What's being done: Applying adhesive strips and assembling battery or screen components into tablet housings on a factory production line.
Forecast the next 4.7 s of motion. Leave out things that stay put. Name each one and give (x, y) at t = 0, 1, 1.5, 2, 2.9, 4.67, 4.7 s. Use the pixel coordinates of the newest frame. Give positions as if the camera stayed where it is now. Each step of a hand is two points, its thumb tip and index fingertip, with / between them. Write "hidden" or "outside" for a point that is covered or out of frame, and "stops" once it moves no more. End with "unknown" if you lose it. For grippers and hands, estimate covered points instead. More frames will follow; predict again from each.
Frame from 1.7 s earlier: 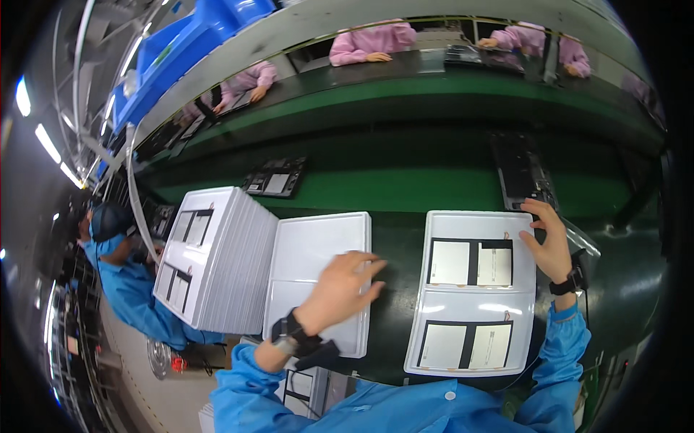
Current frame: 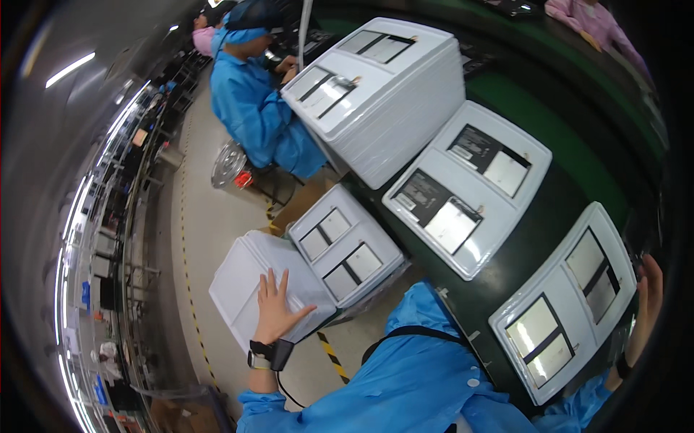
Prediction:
empty white plastic tray: (266, 288) hidden hidden hidden (343, 229) hidden hidden
flat black and silver battery pack: (490, 160) (478, 160) (609, 226) (610, 236) (622, 248) (609, 181) (611, 184)
left hand: (306, 307)/(286, 272) (476, 173)/(482, 136) (608, 209)/(609, 201) (621, 226)/(622, 228) (623, 268)/(630, 222) (613, 141)/(637, 193) (614, 141)/(638, 193)

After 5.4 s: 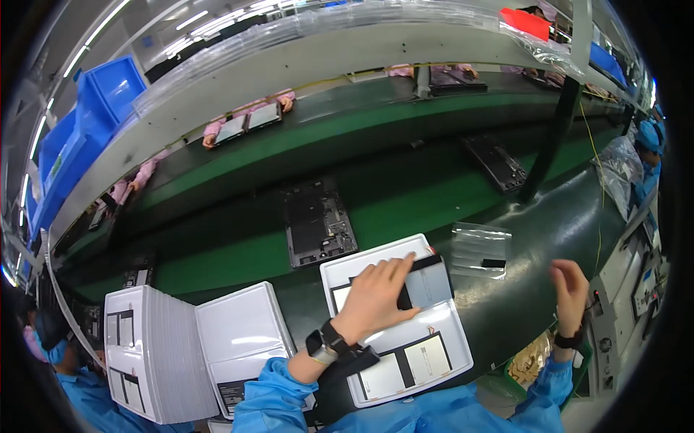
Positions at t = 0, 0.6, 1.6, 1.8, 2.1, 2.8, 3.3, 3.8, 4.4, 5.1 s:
flat black and silver battery pack: (410, 285) (394, 231) (486, 158) (463, 160) (426, 168) (352, 213) (347, 218) (341, 219) (334, 223) (315, 230)
flat black and silver battery pack: (235, 395) (235, 395) (235, 395) (235, 395) (235, 395) (235, 395) (235, 395) (235, 395) (235, 395) (251, 397)
black tablet housing: (318, 222) (318, 222) (356, 210) (369, 208) (364, 212) (354, 209) (346, 212) (339, 212) (333, 215) (311, 224)
left hand: (418, 309)/(411, 255) (316, 233)/(285, 214) (320, 221)/(298, 215) (356, 212)/(339, 205) (360, 206)/(351, 204) (337, 250)/(320, 199) (327, 247)/(319, 206) (325, 247)/(317, 213) (323, 247)/(307, 215) (264, 405)/(245, 382)
right hand: (552, 274)/(553, 263) (435, 208)/(437, 203) (504, 174)/(508, 168) (486, 172)/(489, 167) (453, 168)/(456, 165) (378, 193)/(379, 191) (366, 217)/(368, 199) (361, 243)/(365, 201) (360, 242)/(355, 210) (347, 233)/(342, 200)

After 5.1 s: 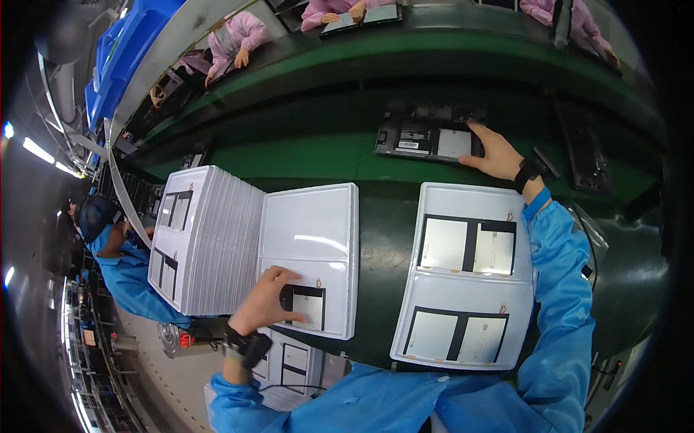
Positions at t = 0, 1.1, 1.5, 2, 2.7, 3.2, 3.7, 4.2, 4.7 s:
flat black and silver battery pack: (434, 142) (381, 137) stops
flat black and silver battery pack: (295, 305) (474, 178) (481, 165) (482, 165) (474, 158) (466, 146) (464, 140) (442, 134) (476, 152)
black tablet housing: (430, 133) (374, 129) stops
tan backing paper strips: hidden hidden (507, 157) hidden hidden (485, 154) (499, 154) (470, 172) (625, 316)
left hand: (305, 315)/(296, 285) (484, 165)/(476, 147) (478, 139)/(479, 130) (490, 152)/(470, 121) (481, 152)/(453, 118) (434, 115)/(457, 102) (412, 109)/(454, 96) (398, 108)/(426, 91) (420, 94)/(481, 100)
right hand: (463, 158)/(468, 120) (509, 169)/(509, 157) (516, 161)/(515, 157) (504, 172)/(506, 163) (490, 177)/(493, 167) (508, 175)/(510, 164) (520, 168)/(526, 158) (464, 206)/(469, 196) (627, 339)/(630, 336)

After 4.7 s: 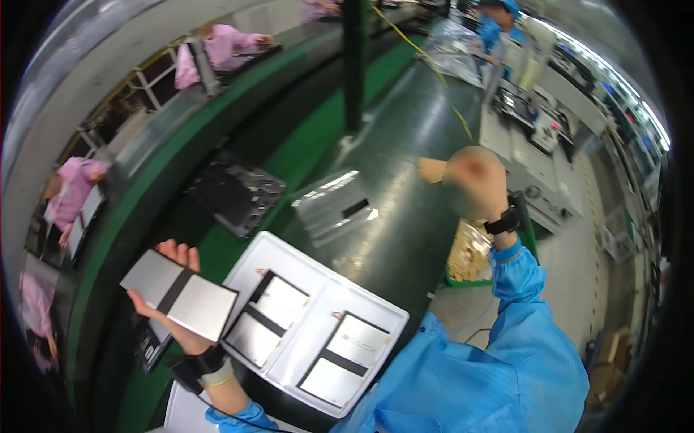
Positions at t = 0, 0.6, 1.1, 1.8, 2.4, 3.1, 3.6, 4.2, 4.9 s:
flat black and silver battery pack: (179, 293) (227, 308) (254, 279) (328, 119) (303, 124) (207, 205) (208, 236) (203, 243) (198, 253)
black tablet housing: (235, 194) (235, 194) (235, 194) (219, 228) (220, 221) (212, 221) (208, 231) (197, 239) (192, 246)
left hand: (130, 289)/(158, 246) (213, 276)/(226, 238) (285, 292)/(235, 252) (198, 208)/(180, 198) (196, 239)/(180, 258) (210, 237)/(210, 237) (217, 274)/(181, 232) (212, 273)/(186, 238) (216, 271)/(186, 253)
right hand: (457, 169)/(456, 165) (457, 172)/(455, 165) (252, 255)/(251, 244) (326, 158)/(332, 148) (342, 126)/(343, 116) (229, 174)/(227, 171) (221, 202)/(219, 197) (240, 247)/(215, 205) (233, 257)/(210, 233)

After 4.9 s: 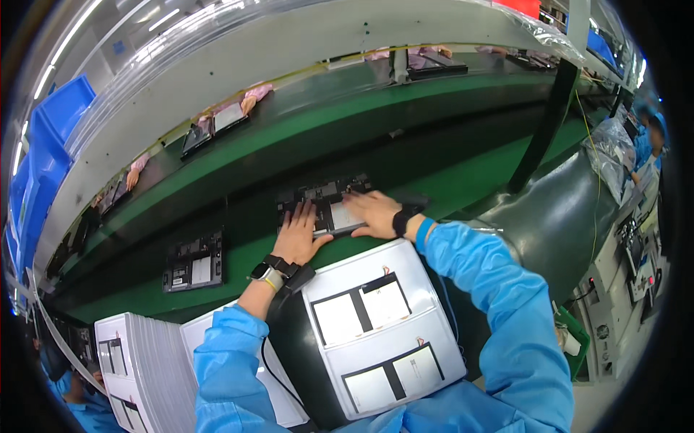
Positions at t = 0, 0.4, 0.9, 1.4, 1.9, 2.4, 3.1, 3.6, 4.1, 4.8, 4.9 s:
flat black and silver battery pack: (331, 216) (325, 218) (309, 230) (286, 247) stops
black tablet housing: (325, 206) (326, 212) (303, 217) (283, 242) stops
clear plastic sheet: (490, 232) (483, 247) (477, 261) (480, 270) (476, 277) (495, 275) (547, 278) (559, 348) hidden hidden hidden
black adhesive strip: (479, 265) (479, 265) (479, 265) (462, 276) hidden hidden (463, 250) (384, 293) (419, 389) (408, 361) (407, 360)
left hand: (330, 238)/(311, 206) (319, 241)/(295, 206) (313, 223)/(307, 201) (464, 283)/(456, 262) (477, 270)/(469, 257) (470, 260)/(469, 253) (451, 245)/(446, 238) (369, 281)/(367, 259) (403, 402)/(400, 399) (385, 388)/(384, 375) (385, 388)/(384, 375)
right hand: (355, 235)/(346, 202) (372, 200)/(369, 188) (483, 242)/(503, 222) (477, 257)/(479, 257) (476, 255)/(477, 252) (477, 260)/(481, 255) (514, 275)/(522, 274) (545, 363)/(548, 356) (460, 389)/(462, 367) (406, 362)/(405, 344) (405, 362)/(405, 342)

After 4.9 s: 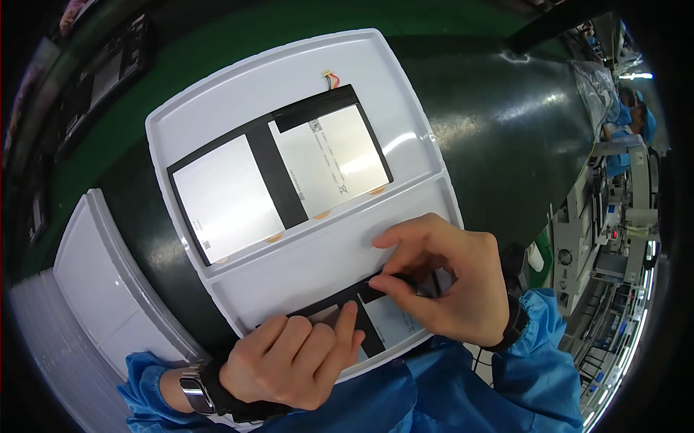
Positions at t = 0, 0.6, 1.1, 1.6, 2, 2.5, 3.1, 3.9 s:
black adhesive strip: (390, 284) (392, 280) (395, 278) (397, 278) (396, 274) (395, 275) (397, 267) (397, 267)
left hand: (350, 333)/(345, 309) (342, 328)/(349, 302) (350, 320)/(361, 289) (345, 325)/(358, 289) (337, 329)/(360, 294) (322, 335)/(350, 298) (327, 318)/(355, 281) (268, 305)/(217, 274)
right hand: (385, 285)/(386, 248) (388, 279)/(391, 239) (392, 279)/(396, 240) (420, 279)/(458, 205) (420, 270)/(428, 220) (422, 271)/(427, 226) (430, 296)/(434, 239) (461, 229)/(446, 192)

